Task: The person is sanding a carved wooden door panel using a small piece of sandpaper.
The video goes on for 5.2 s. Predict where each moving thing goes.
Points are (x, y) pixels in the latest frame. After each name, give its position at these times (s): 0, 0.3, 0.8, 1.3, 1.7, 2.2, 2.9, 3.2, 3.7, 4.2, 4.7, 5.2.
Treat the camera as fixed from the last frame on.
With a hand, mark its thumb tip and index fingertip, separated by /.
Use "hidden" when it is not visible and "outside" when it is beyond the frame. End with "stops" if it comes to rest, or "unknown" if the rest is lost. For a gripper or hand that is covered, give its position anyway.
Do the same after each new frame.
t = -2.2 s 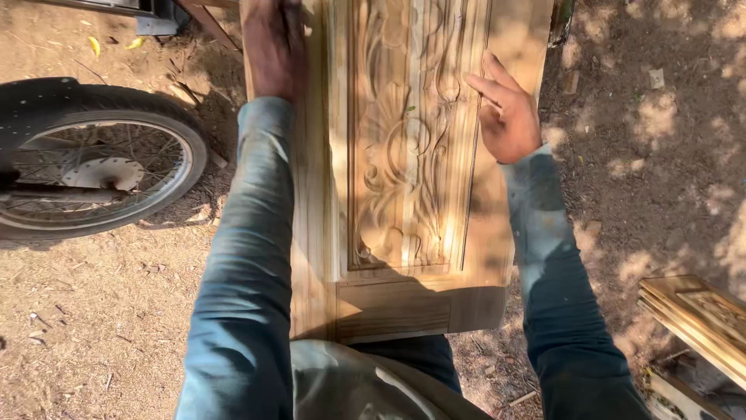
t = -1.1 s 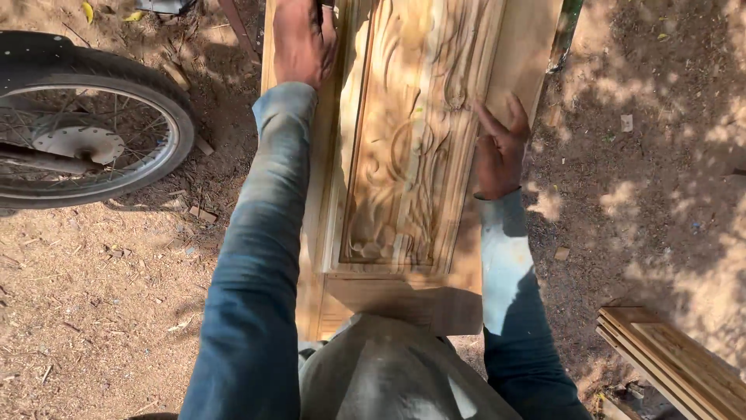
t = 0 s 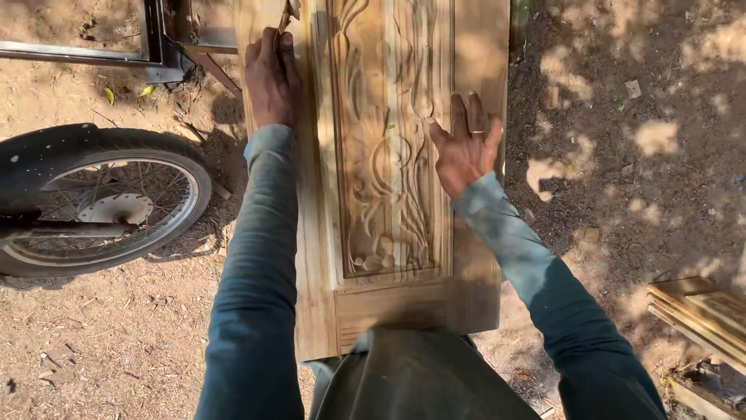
left hand: (281, 35)/(280, 40) (281, 38)/(277, 37) (278, 45)/(276, 27) (281, 43)/(281, 36) (289, 43)/(284, 27) (287, 39)/(285, 50) (287, 49)/(284, 40) (285, 57)/(282, 40) (282, 37)/(282, 43) (281, 38)/(280, 37) (287, 40)/(282, 36) (286, 50)/(281, 41)
right hand: (451, 146)/(433, 127) (456, 130)/(430, 114) (464, 124)/(431, 121) (462, 114)/(449, 111) (445, 153)/(443, 127) (420, 158)/(428, 123) (452, 81)/(440, 49) (449, 74)/(435, 51) (456, 72)/(438, 44) (451, 81)/(434, 52) (439, 82)/(429, 60) (444, 79)/(433, 68)

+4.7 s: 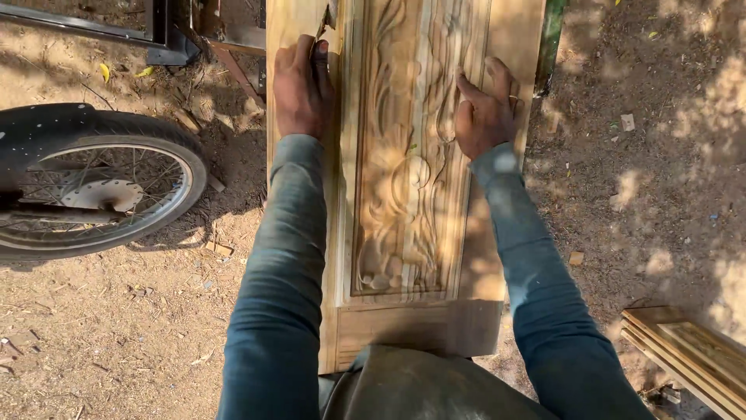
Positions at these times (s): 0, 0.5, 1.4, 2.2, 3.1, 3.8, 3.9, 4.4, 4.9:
right hand: (466, 105)/(458, 81) (472, 103)/(461, 90) (481, 103)/(463, 70) (486, 91)/(467, 69) (475, 103)/(460, 80) (485, 101)/(465, 68) (478, 102)/(461, 69) (473, 113)/(455, 89) (474, 112)/(463, 78)

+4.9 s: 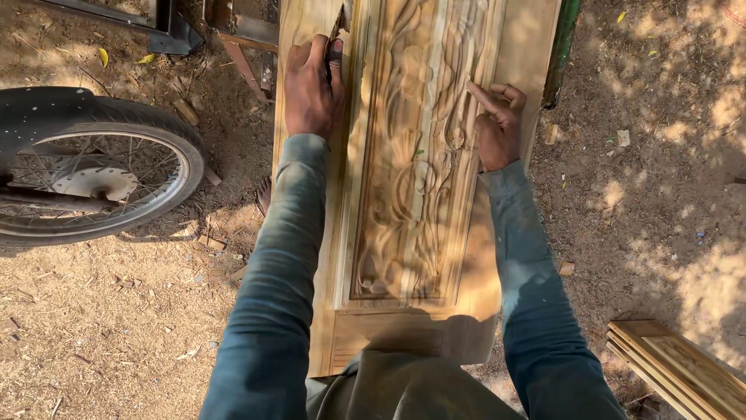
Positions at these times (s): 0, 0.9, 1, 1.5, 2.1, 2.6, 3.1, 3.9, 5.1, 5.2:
left hand: (336, 49)/(329, 50) (334, 45)/(328, 44) (334, 40)/(328, 44) (335, 44)/(328, 46) (332, 48)/(323, 47) (326, 53)/(322, 43) (329, 52)/(323, 36) (333, 42)/(326, 46) (332, 45)/(326, 25) (333, 42)/(325, 26)
right hand: (483, 121)/(474, 86) (488, 111)/(477, 85) (486, 110)/(477, 77) (487, 113)/(471, 86) (492, 133)/(471, 109) (487, 117)/(469, 85) (494, 137)/(472, 103) (492, 143)/(468, 120) (502, 134)/(466, 116) (499, 132)/(464, 118)

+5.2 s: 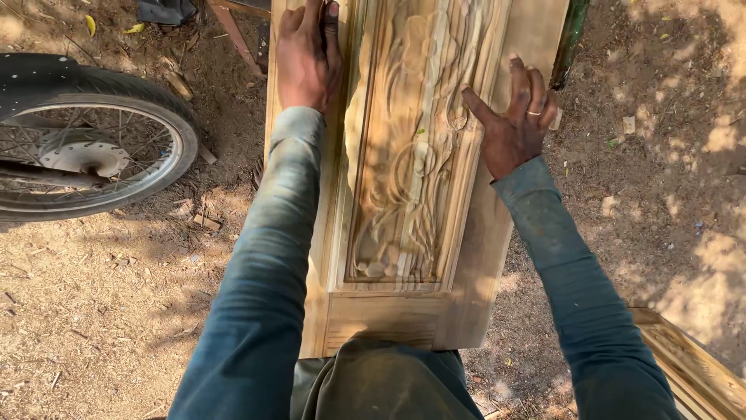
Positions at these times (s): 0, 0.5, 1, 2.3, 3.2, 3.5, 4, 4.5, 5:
small orange scraper with putty: hidden hidden hidden hidden outside (291, 294) outside outside (710, 339)
left hand: (330, 11)/outside (329, 8)/(327, 3) (329, 18)/(326, 14) (332, 20)/(331, 7) (314, 21)/outside (294, 313)/(297, 285) outside outside (699, 364)/(695, 357)
right hand: (503, 114)/(467, 99) (524, 105)/(488, 82) (504, 117)/(469, 92) (485, 119)/(470, 93) (464, 103)/(471, 108) (529, 174)/(514, 166) (567, 399)/(553, 386) outside outside

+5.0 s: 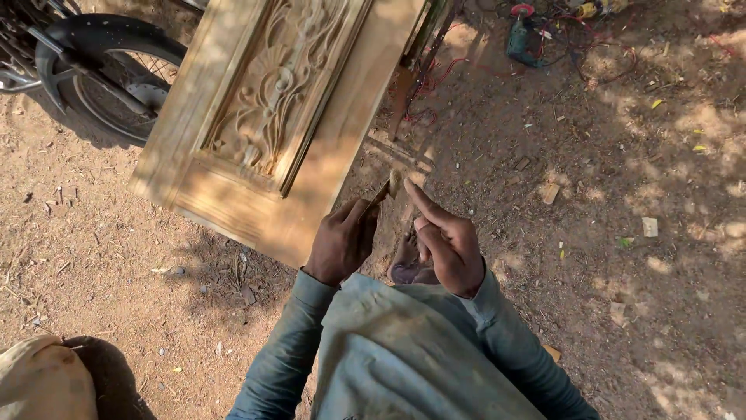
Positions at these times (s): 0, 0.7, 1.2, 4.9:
small orange scraper with putty: (385, 191) (384, 83) (321, 25) hidden
left hand: (373, 215)/(373, 209) (374, 110)/(375, 83) (323, 45)/(318, 40) (200, 74)/(195, 79)
right hand: (424, 221)/(411, 182) (423, 73)/(394, 57) outside (367, 9)/(357, 8)

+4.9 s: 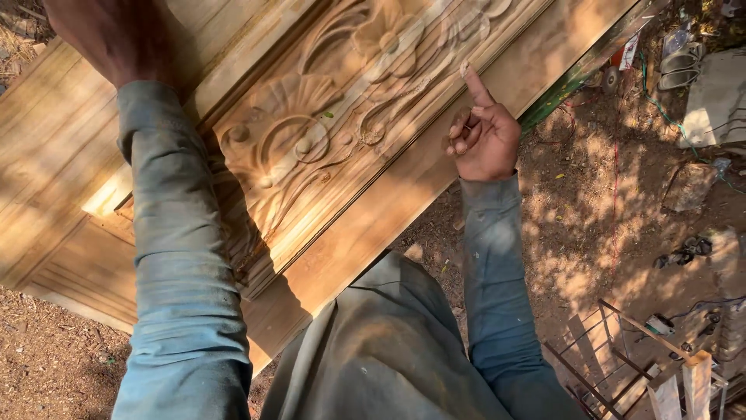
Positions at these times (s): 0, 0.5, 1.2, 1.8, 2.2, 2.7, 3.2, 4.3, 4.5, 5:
right hand: (480, 106)/(459, 73) (465, 94)/(458, 54) (480, 78)/(455, 85) (484, 74)/(457, 59) (501, 62)/(489, 34) (476, 51)/(479, 49) (492, 42)/(479, 44) (507, 47)/(488, 35) (505, 43)/(485, 37) (481, 57)/(460, 72)

